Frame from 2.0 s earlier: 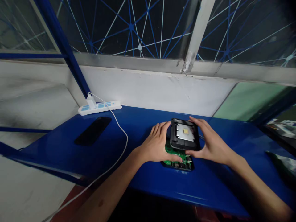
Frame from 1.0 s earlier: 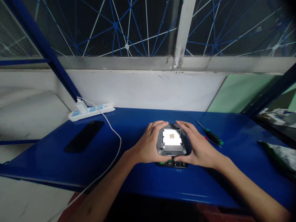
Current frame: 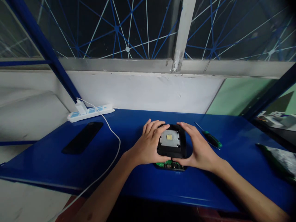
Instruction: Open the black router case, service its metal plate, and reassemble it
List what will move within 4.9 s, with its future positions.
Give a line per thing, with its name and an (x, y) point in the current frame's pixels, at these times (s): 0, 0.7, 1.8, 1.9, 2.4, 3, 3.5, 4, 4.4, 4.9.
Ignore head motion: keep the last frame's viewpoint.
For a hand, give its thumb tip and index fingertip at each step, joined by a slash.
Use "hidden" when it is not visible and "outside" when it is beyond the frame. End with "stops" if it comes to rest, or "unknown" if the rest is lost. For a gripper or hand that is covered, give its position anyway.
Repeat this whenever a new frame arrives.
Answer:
black router case cover: (172, 141) (173, 136) (174, 138) (174, 138) (174, 135) (174, 136) (175, 137) (175, 146) (173, 153) (173, 152)
left hand: (169, 158)/(171, 126) (178, 162)/(170, 114) (169, 156)/(170, 119) (169, 154)/(170, 119) (170, 151)/(170, 120) (170, 152)/(171, 122) (171, 153)/(171, 122) (171, 167)/(171, 122) (168, 176)/(172, 130) (171, 178)/(173, 129)
right hand: (175, 159)/(180, 124) (174, 166)/(184, 120) (179, 156)/(184, 118) (178, 155)/(184, 118) (178, 153)/(186, 118) (178, 153)/(188, 116) (179, 154)/(187, 117) (179, 168)/(177, 124) (179, 174)/(173, 130) (180, 175)/(173, 130)

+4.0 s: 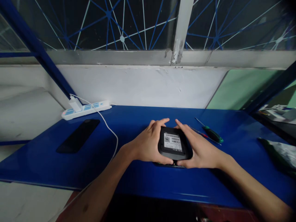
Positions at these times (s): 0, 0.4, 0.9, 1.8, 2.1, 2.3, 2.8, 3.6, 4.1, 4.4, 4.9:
black router case cover: (174, 143) (172, 150) (172, 149) (170, 150) (170, 151) (170, 150) (169, 151) (168, 159) (171, 158) (173, 159) (175, 159)
red and clear handled screwdriver: (205, 136) (205, 136) (205, 136) (205, 136) (205, 136) (205, 136) (205, 136) (201, 127) (198, 122) (191, 120) (180, 122)
left hand: (170, 165)/(169, 118) (167, 173)/(171, 126) (170, 176)/(171, 126) (164, 170)/(166, 128) (166, 170)/(165, 130) (166, 171)/(166, 132) (164, 171)/(165, 142) (162, 183)/(165, 153) (168, 187)/(171, 150) (171, 187)/(173, 150) (173, 187)/(174, 150)
right hand: (178, 165)/(176, 120) (178, 171)/(171, 126) (179, 171)/(172, 127) (177, 176)/(170, 130) (175, 175)/(168, 132) (175, 174)/(169, 133) (172, 161)/(168, 134) (191, 128)/(192, 122) (197, 117)/(197, 107) (198, 115)/(200, 110) (186, 121)/(190, 119)

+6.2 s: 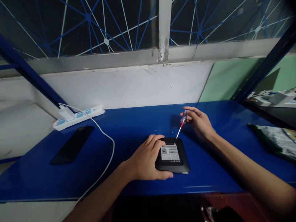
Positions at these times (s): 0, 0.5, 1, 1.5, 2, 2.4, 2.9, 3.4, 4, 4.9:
left hand: (170, 181)/(166, 149) (170, 179)/(166, 149) (170, 180)/(167, 147) (170, 152)/(169, 144) (170, 152)/(170, 148) (171, 153)/(170, 149) (170, 152)/(169, 148) (170, 152)/(167, 142) stops
right hand: (186, 110)/(184, 109) (183, 112)/(182, 111) (183, 112)/(182, 110) (182, 112)/(181, 111) (180, 114)/(179, 113) (180, 114)/(180, 112) (182, 113)/(180, 112) (183, 111)/(182, 111) (185, 110)/(187, 110) (182, 115)/(187, 110)

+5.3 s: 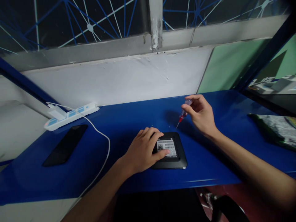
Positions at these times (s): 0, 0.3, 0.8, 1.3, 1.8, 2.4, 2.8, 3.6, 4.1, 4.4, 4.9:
red and clear handled screwdriver: (183, 115) (179, 115) (178, 115) (181, 123) (178, 129) (179, 124) (169, 119) (166, 119) (169, 126) (167, 131) (165, 132)
left hand: (167, 150)/(164, 137) (168, 152)/(164, 138) (172, 172)/(166, 137) (168, 167)/(165, 134) (168, 166)/(164, 133) (165, 149)/(162, 132) (142, 121)/(146, 123) (145, 122)/(147, 125) (146, 123)/(149, 126) (151, 127)/(154, 130) (152, 128)/(155, 131)
right hand: (181, 105)/(186, 100) (179, 107)/(186, 102) (179, 108)/(185, 102) (180, 107)/(178, 105) (173, 113)/(174, 112) (177, 111)/(177, 106) (175, 112)/(180, 109) (172, 114)/(178, 111) (176, 113)/(177, 110) (172, 118)/(173, 115) (169, 120)/(171, 117)

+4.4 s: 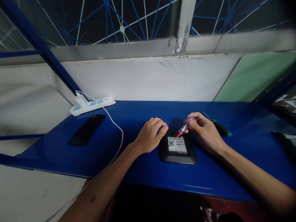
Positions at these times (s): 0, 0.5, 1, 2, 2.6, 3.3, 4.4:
red and clear handled screwdriver: (180, 133) (179, 133) (192, 123) (195, 120) stops
left hand: (165, 126)/(167, 130) (166, 127)/(167, 130) (176, 160)/(177, 136) (172, 164)/(173, 131) stops
right hand: (188, 120)/(188, 118) (185, 123)/(186, 120) (200, 109)/(200, 107) (204, 109)/(200, 103) (206, 109)/(200, 101) (200, 111)/(202, 100) (203, 109)/(201, 102)

